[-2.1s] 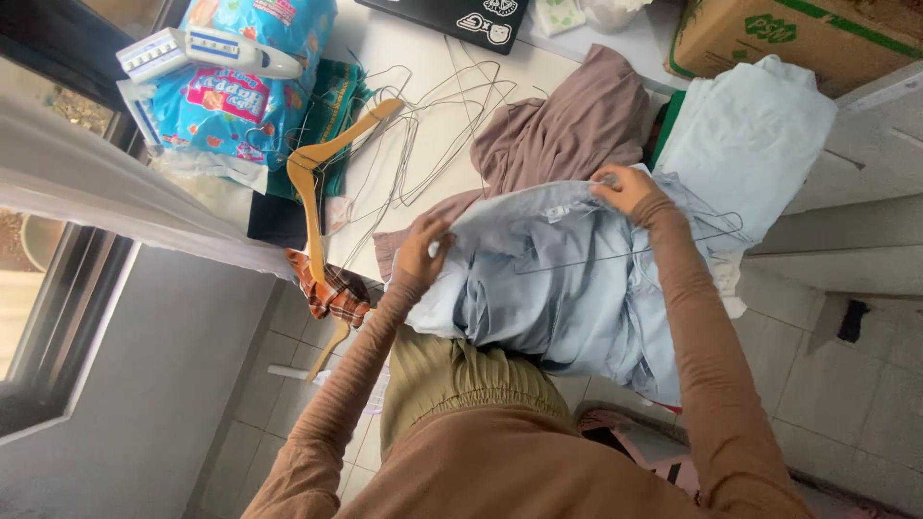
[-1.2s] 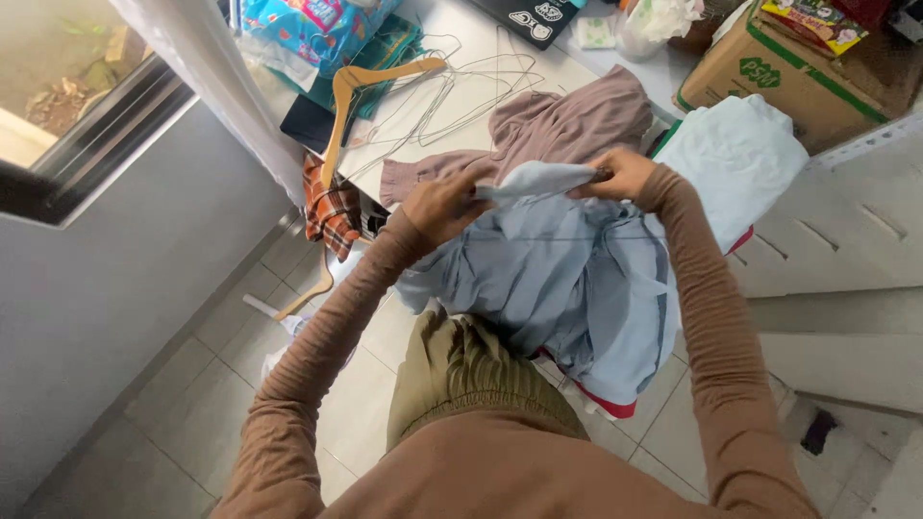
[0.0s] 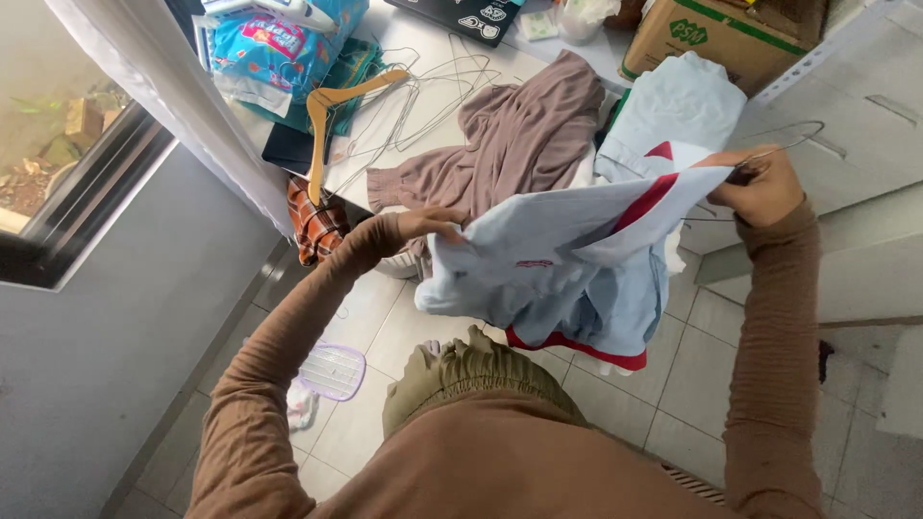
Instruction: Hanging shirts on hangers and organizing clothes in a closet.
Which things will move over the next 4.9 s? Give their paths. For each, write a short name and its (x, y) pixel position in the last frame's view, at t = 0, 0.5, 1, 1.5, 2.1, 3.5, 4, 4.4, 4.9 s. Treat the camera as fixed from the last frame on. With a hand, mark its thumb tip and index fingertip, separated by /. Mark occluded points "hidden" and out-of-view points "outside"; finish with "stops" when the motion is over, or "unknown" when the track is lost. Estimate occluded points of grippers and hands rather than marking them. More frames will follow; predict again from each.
light blue shirt with red trim: (562, 259) (571, 253) (574, 254) (547, 249) (539, 257) (543, 229) (552, 246) (582, 256) (565, 246)
thin dark wire hanger: (736, 180) (754, 180) (661, 194) (615, 197) (552, 230) (556, 163) (614, 189) (598, 200) hidden
left hand: (453, 248)/(475, 218) (478, 214)/(475, 204) (555, 201)/(562, 147) (539, 157)/(530, 147) (500, 183)/(497, 175) (499, 129)/(517, 109) (586, 174)/(574, 163) (577, 143)/(565, 149) (536, 226)/(550, 194)
right hand: (702, 182)/(691, 180) (729, 194)/(720, 184) (641, 180)/(636, 175) (671, 146)/(656, 133) (570, 194)/(561, 191) (675, 194)/(694, 197) (583, 267)/(615, 247) (603, 253)/(625, 241) (575, 238)/(579, 239)

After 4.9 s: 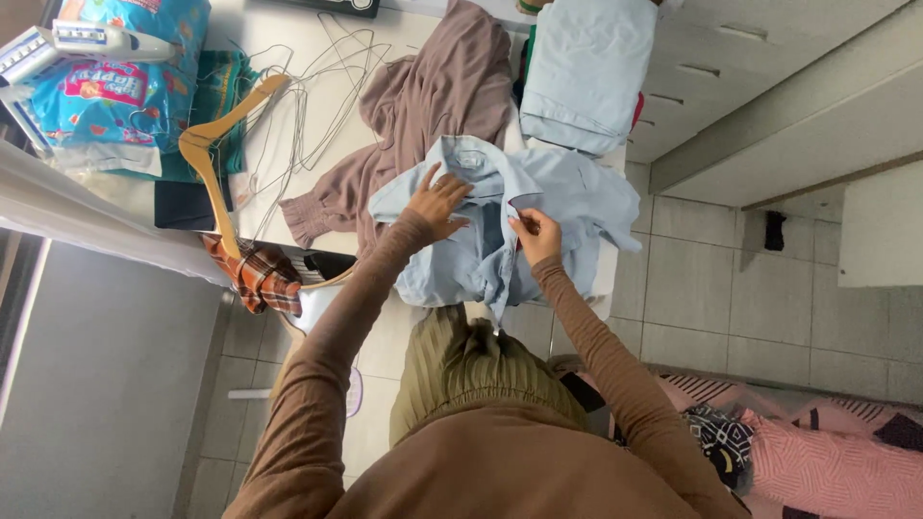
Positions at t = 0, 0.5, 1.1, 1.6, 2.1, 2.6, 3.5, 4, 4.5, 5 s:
light blue shirt with red trim: (502, 231) (511, 226) (511, 218) (512, 226) (511, 230) (509, 244) (530, 256) (536, 262) (526, 277) (530, 277)
left hand: (466, 221)/(469, 182) (478, 198)/(469, 201) (485, 194)/(475, 204) (486, 203)/(484, 207) (483, 195)/(478, 195) (430, 240)/(435, 227) (518, 339)/(506, 326) (540, 327)/(531, 314) (559, 385)/(552, 368) (553, 395)/(546, 378)
right hand: (510, 219)/(515, 218) (495, 216)/(498, 215) (488, 209)/(492, 207) (480, 215)/(494, 206) (491, 222)/(512, 201) (517, 324)/(515, 331) (555, 311)/(556, 306) (548, 393)/(580, 370) (575, 372)/(571, 361) (579, 361)/(574, 349)

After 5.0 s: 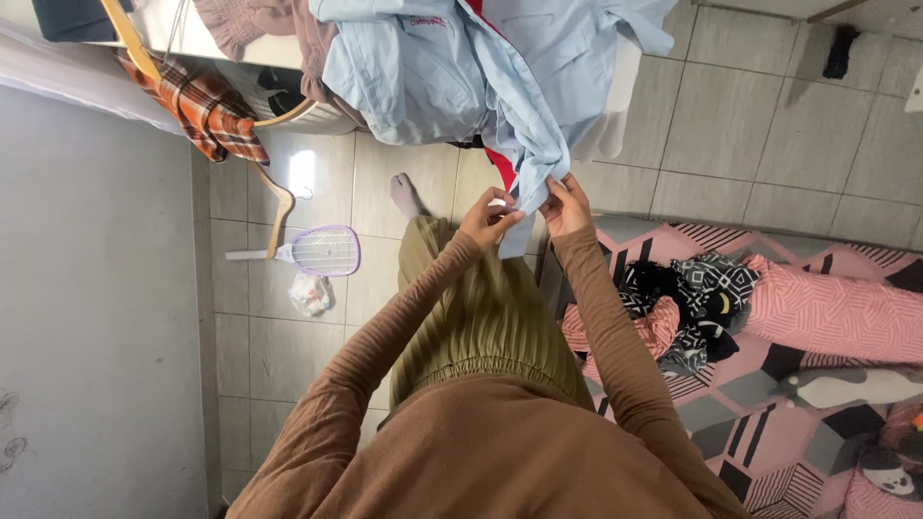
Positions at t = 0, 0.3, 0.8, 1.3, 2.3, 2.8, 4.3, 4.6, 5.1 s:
left hand: (521, 219)/(514, 202) (532, 230)/(539, 212) (519, 225)/(517, 216) (530, 219)/(525, 210) (519, 202)/(517, 205) (524, 218)/(526, 216) (441, 203)/(454, 195) (480, 205)/(477, 224) (488, 218)/(487, 230)
right hand: (553, 178)/(548, 166) (560, 174)/(551, 164) (562, 171)/(548, 167) (555, 171)/(540, 164) (535, 211)/(536, 213) (551, 220)/(546, 220) (559, 218)/(560, 213) (534, 212)/(535, 204) (519, 217)/(522, 207)

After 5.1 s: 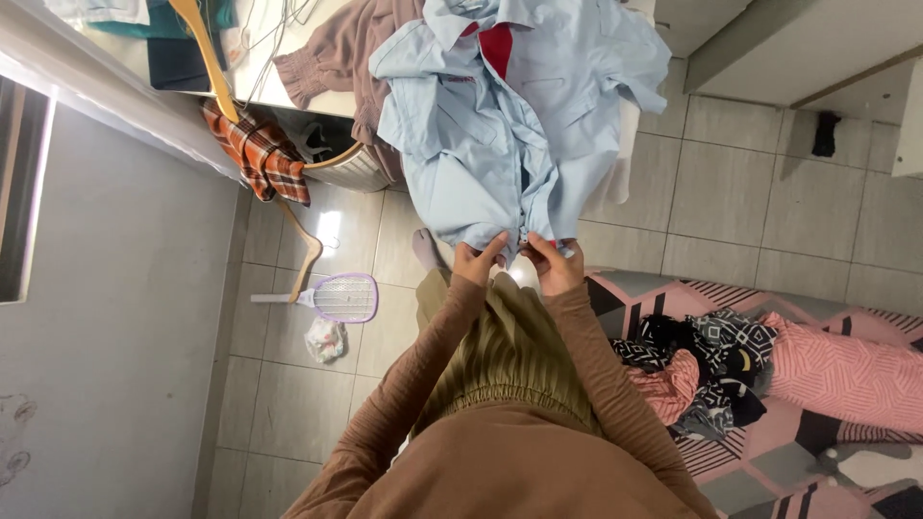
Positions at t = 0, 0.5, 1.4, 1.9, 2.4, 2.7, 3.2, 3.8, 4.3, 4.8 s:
left hand: (505, 236)/(504, 248) (510, 225)/(511, 240) (514, 230)/(514, 237) (496, 236)/(491, 254) (490, 246)/(486, 262) (492, 254)/(486, 273) (485, 242)/(478, 256) (490, 248)/(477, 262) (504, 269)/(483, 277) (480, 260)/(450, 243)
right hand: (533, 237)/(536, 228) (532, 235)/(538, 227) (534, 233)/(543, 227) (535, 246)/(556, 260) (510, 240)/(512, 236) (507, 250)/(511, 248) (501, 261)/(506, 236) (501, 251)/(506, 243) (526, 225)/(529, 228) (521, 177)/(528, 174)

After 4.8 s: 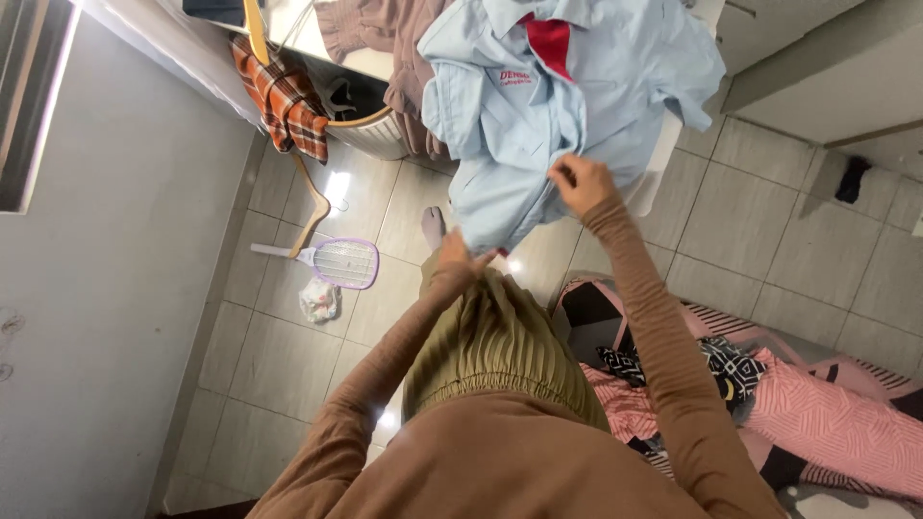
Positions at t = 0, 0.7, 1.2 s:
left hand: (496, 252)/(466, 232) (525, 201)/(512, 202) (553, 109)/(539, 122)
right hand: (548, 172)/(555, 171) (529, 145)/(536, 141) (545, 189)/(542, 182)

